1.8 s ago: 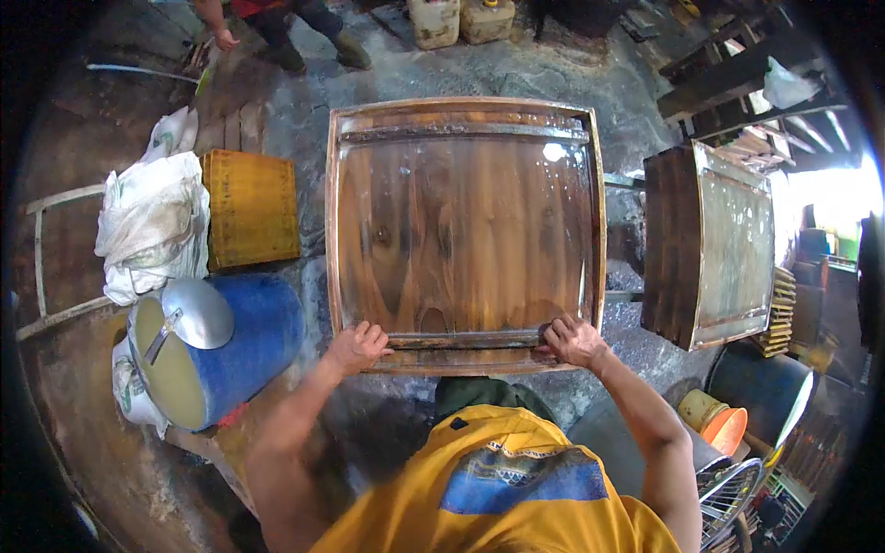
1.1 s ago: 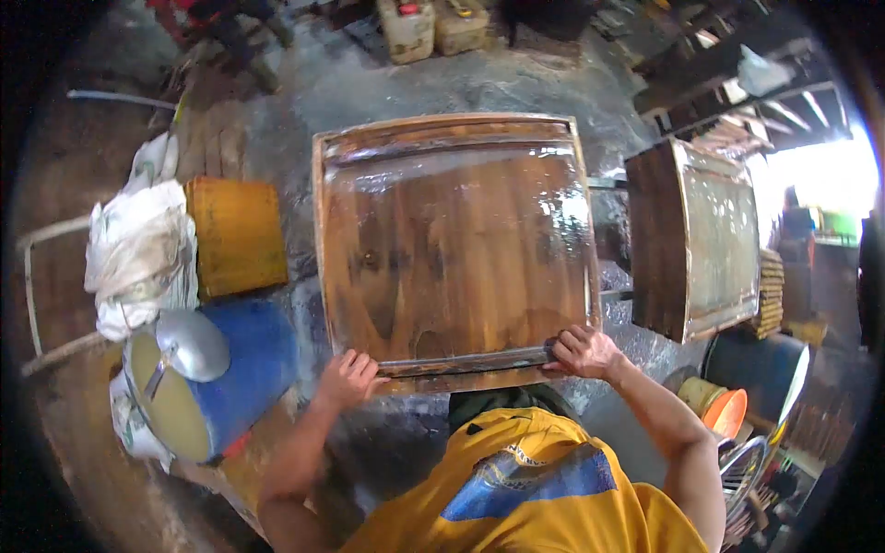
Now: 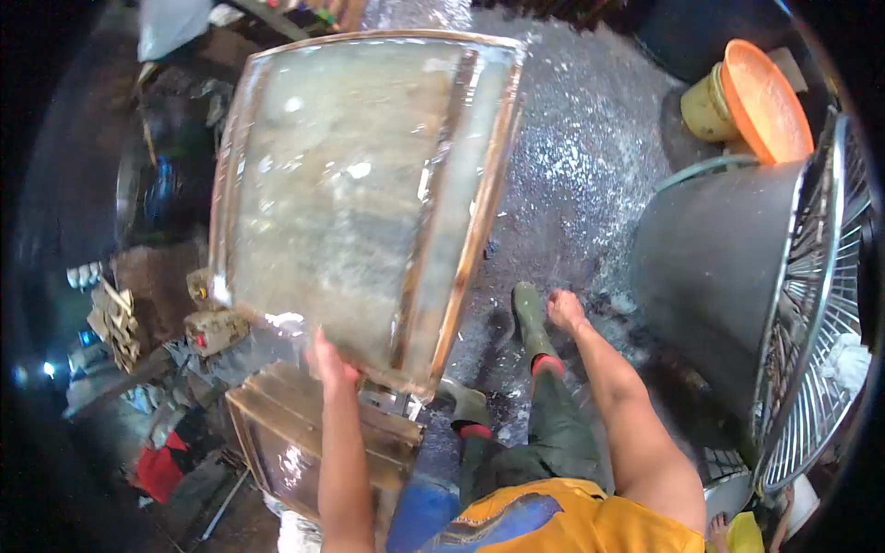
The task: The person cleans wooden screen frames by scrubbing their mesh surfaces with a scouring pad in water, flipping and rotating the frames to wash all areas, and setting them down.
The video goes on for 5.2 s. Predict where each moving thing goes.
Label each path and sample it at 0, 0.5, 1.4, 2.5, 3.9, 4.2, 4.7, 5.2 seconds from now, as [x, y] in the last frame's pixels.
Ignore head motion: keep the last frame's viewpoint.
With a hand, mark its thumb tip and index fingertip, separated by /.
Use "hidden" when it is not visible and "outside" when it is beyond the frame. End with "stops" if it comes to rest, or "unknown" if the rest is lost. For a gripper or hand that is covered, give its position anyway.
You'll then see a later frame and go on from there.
steel scouring pad: [489, 249] [493, 227] [603, 144] [369, 396] [393, 343] [454, 65] [333, 305] [278, 270]
left hand: [313, 322]/[319, 319] [289, 348]/[298, 340] [305, 330]/[315, 326] [308, 327]/[319, 337] [306, 317]/[322, 334] stops
right hand: [551, 304]/[552, 298] [502, 247]/[498, 242] [584, 194]/[601, 171] [419, 350]/[418, 327] [438, 309]/[430, 294] [484, 76]/[479, 64] [402, 247]/[408, 217] [309, 284]/[293, 256]

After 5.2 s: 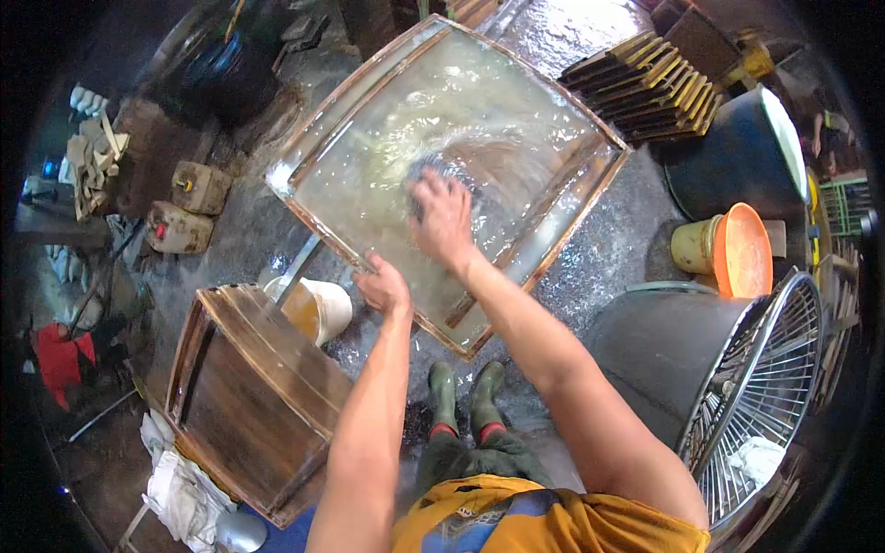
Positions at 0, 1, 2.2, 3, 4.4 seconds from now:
steel scouring pad: [431, 187] [428, 180] [352, 237] [477, 108] [429, 263]
left hand: [370, 249]/[363, 271] [360, 261]/[360, 268] stops
right hand: [411, 218]/[415, 187] [439, 200]/[435, 174] [361, 246]/[343, 228] [468, 114]/[477, 96] [449, 290]/[432, 260]

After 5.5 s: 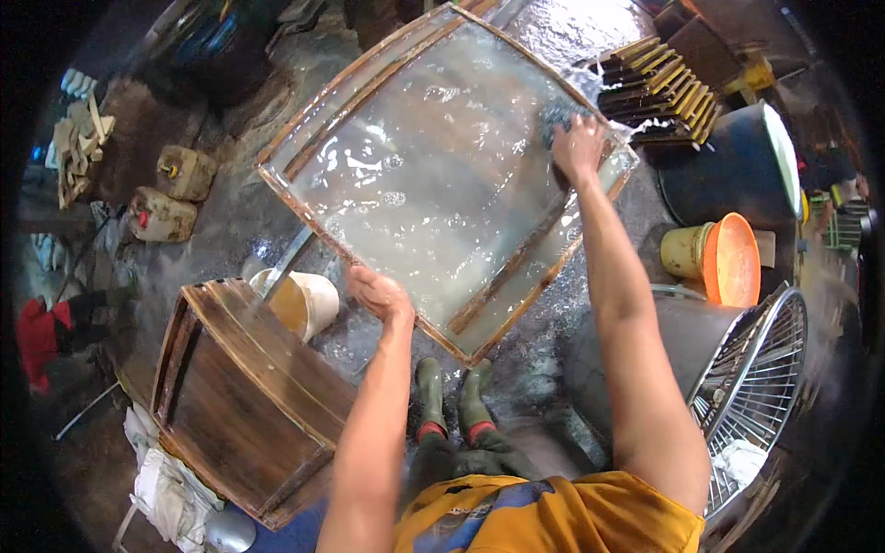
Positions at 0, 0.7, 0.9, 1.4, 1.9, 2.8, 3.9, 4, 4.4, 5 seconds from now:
steel scouring pad: [560, 127] [479, 56] [546, 102] [471, 44] [464, 44] [467, 38] [490, 60] [530, 89] [455, 59] [360, 214]
left hand: [351, 270]/[358, 266] [350, 272]/[347, 276] [350, 270]/[343, 278] [347, 273]/[340, 285] [350, 274]/[348, 282] [353, 273]/[345, 278] [354, 272]/[341, 279] [354, 270]/[343, 278] stops
right hand: [558, 128]/[575, 116] [486, 61]/[488, 44] [557, 116]/[553, 96] [487, 51]/[481, 50] [477, 48]/[469, 44] [473, 42]/[472, 37] [508, 67]/[499, 55] [544, 97]/[536, 77] [451, 76]/[446, 63] [372, 234]/[363, 225]

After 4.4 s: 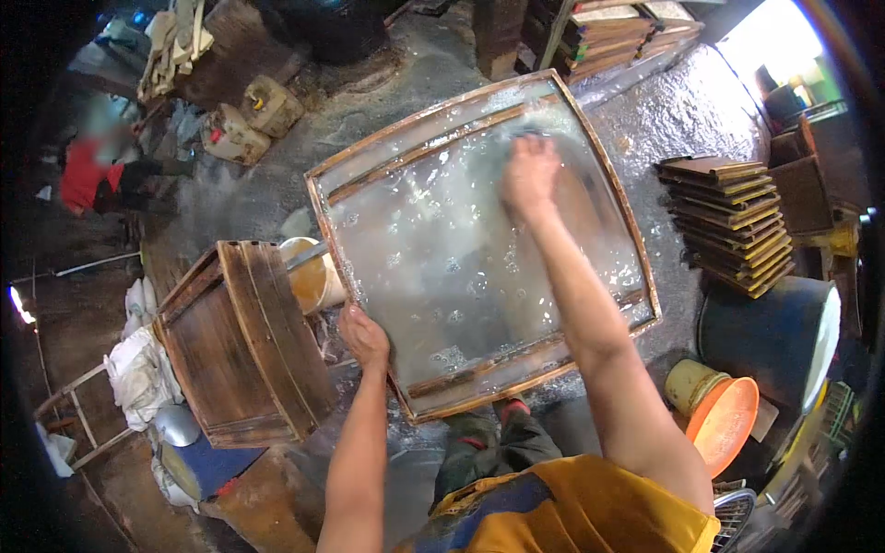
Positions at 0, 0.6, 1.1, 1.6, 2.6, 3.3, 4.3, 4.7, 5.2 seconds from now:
steel scouring pad: [528, 145] [373, 272] [373, 285] [370, 263] [447, 195] [552, 294] [573, 275] [428, 240] [429, 220]
right hand: [516, 162]/[518, 146] [374, 295]/[372, 282] [383, 298]/[376, 285] [381, 286]/[369, 268] [450, 212]/[442, 189] [578, 312]/[559, 299] [595, 294]/[577, 277] [432, 264]/[430, 233] [429, 237]/[422, 221]

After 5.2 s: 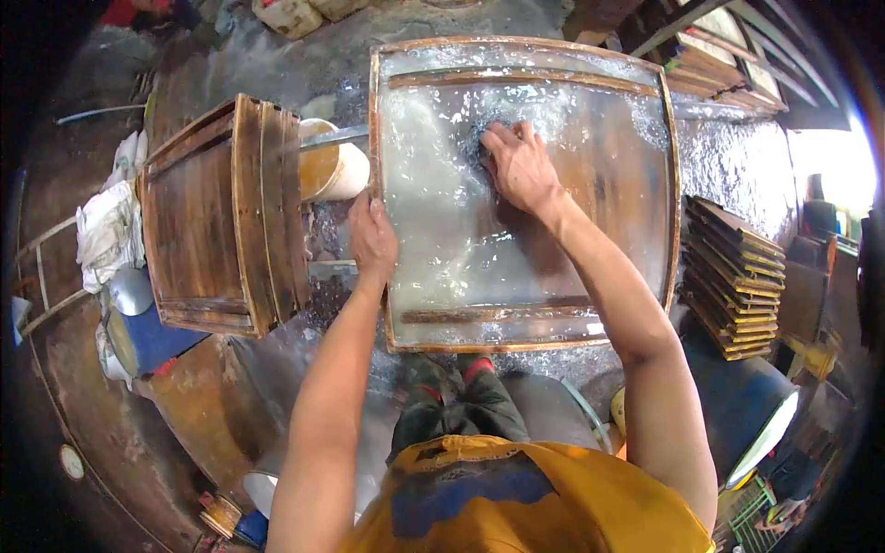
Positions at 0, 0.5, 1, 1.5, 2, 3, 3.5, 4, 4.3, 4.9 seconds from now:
steel scouring pad: [495, 142] [484, 111] [606, 131] [628, 166] [653, 252] [624, 75] [417, 60] [441, 47] [473, 52] [466, 58]
right hand: [488, 159]/[488, 140] [479, 133]/[483, 120] [595, 140]/[606, 132] [620, 172]/[636, 158] [643, 247]/[657, 249] [632, 86]/[625, 63] [433, 63]/[430, 62] [447, 54]/[453, 57] [493, 62]/[488, 58] [468, 67]/[464, 64]

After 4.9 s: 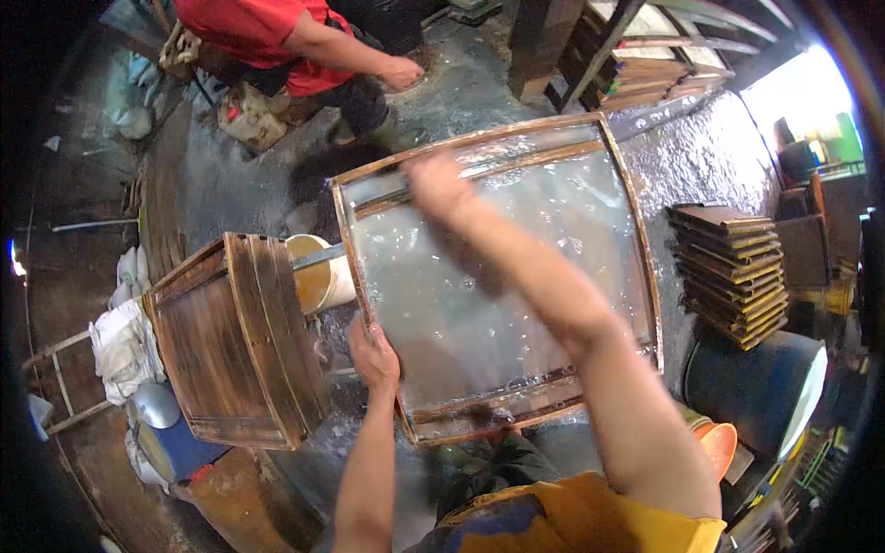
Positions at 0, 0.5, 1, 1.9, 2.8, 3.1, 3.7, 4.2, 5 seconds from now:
wooden screen frame with cloudy water: [498, 276] [498, 276] [498, 276] [498, 276] [498, 277] [495, 278] [481, 291] [480, 288] [463, 280]
steel scouring pad: [416, 171] [566, 273] [465, 313] [526, 424] hidden hidden hidden hidden hidden
left hand: [374, 325]/[360, 317] [374, 325]/[360, 317] [388, 328]/[377, 319] [411, 364]/[420, 350] [405, 392]/[408, 378] [403, 393]/[405, 377] [358, 359]/[376, 352] [366, 366]/[382, 362] [338, 375]/[356, 368]
right hand: [420, 181]/[416, 177] [559, 297]/[566, 273] [467, 352]/[457, 327] [546, 421]/[543, 419] [652, 359]/[660, 352] [657, 355]/[651, 351] [602, 424]/[597, 418] [616, 407]/[604, 414] [633, 405]/[620, 412]

